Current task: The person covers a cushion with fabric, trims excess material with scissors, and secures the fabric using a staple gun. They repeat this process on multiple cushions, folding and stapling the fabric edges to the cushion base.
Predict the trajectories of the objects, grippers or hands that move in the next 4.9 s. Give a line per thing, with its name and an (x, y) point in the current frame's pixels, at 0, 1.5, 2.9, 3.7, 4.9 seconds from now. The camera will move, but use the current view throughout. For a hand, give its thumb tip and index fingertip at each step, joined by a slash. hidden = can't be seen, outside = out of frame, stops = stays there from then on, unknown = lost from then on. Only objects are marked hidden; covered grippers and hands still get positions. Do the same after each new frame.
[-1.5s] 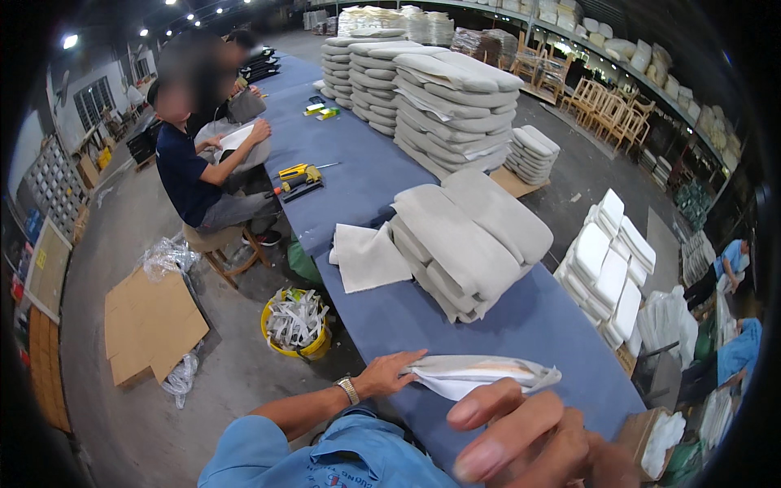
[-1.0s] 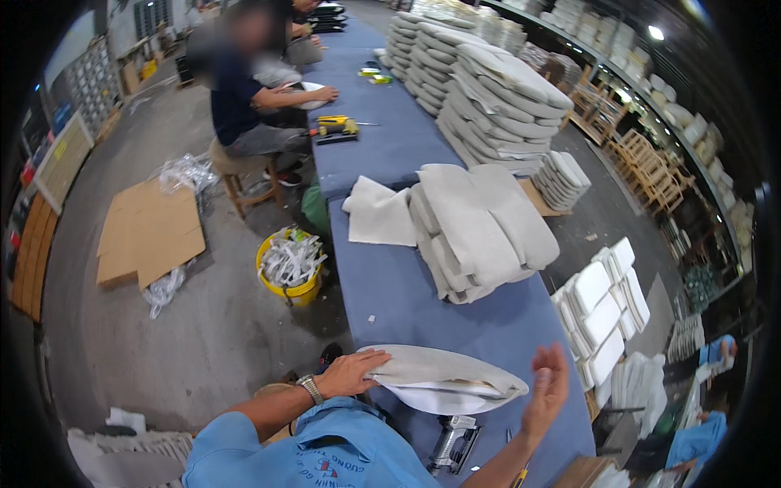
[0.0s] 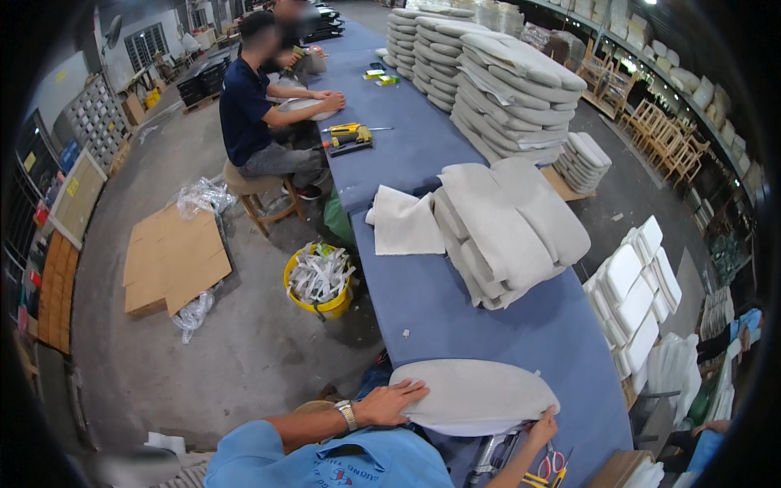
gray fabric-covered cushion: (473, 394) (451, 388) (480, 392) (485, 389) (471, 393)
silver pneumatic staple gun: (491, 453) (491, 453) (509, 436) (503, 437) (500, 430)
left hand: (403, 419)/(426, 387) (510, 406)/(518, 381) (495, 404)/(516, 376) (490, 401)/(518, 378) (483, 400)/(509, 373)
right hand: (552, 406)/(537, 416) (504, 404)/(501, 399) (505, 435)/(526, 422) (502, 434)/(523, 419) (492, 431)/(517, 416)

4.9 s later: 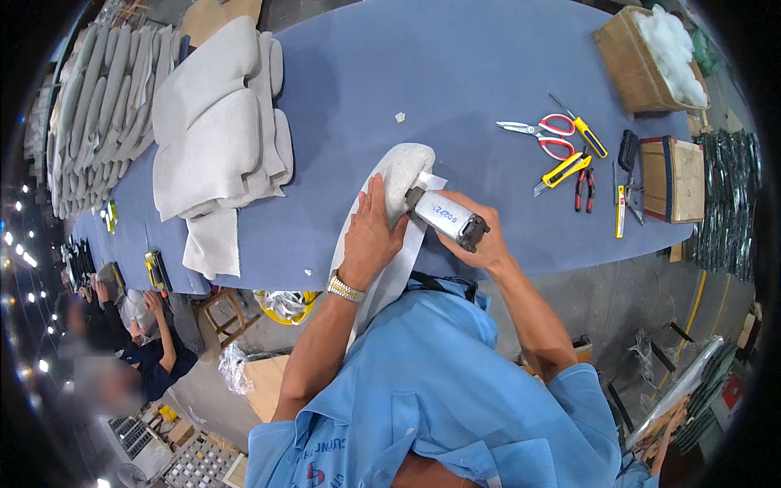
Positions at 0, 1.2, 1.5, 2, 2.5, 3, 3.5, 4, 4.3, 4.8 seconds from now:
silver pneumatic staple gun: (448, 217) (446, 241) (446, 241) (443, 250) (439, 238) (439, 247) (437, 250) (433, 255) (434, 263) (445, 236)
left hand: (401, 219)/(373, 175) (400, 236)/(379, 183) (401, 235)/(381, 181) (402, 232)/(378, 181) (370, 208)/(365, 181) (399, 246)/(367, 202) (395, 249)/(366, 201) (392, 250)/(365, 200) (391, 250)/(367, 200) (407, 247)/(381, 184)
right hand: (440, 236)/(435, 194) (440, 257)/(432, 211) (436, 255)/(429, 214) (434, 265)/(426, 221) (432, 255)/(423, 217) (431, 259)/(425, 220) (427, 264)/(418, 221) (422, 269)/(416, 228) (425, 277)/(417, 235) (433, 255)/(428, 226)

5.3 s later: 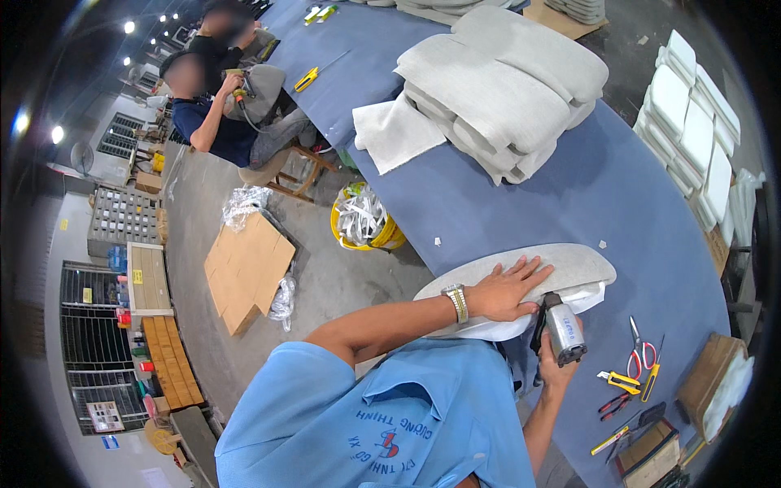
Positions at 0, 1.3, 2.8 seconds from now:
silver pneumatic staple gun: (563, 328) (536, 341) (540, 331)
left hand: (533, 312)/(548, 266) (510, 304)/(532, 261) (511, 312)/(523, 265)
right hand: (545, 333)/(559, 316) (524, 344)/(546, 317) (527, 335)/(546, 308)

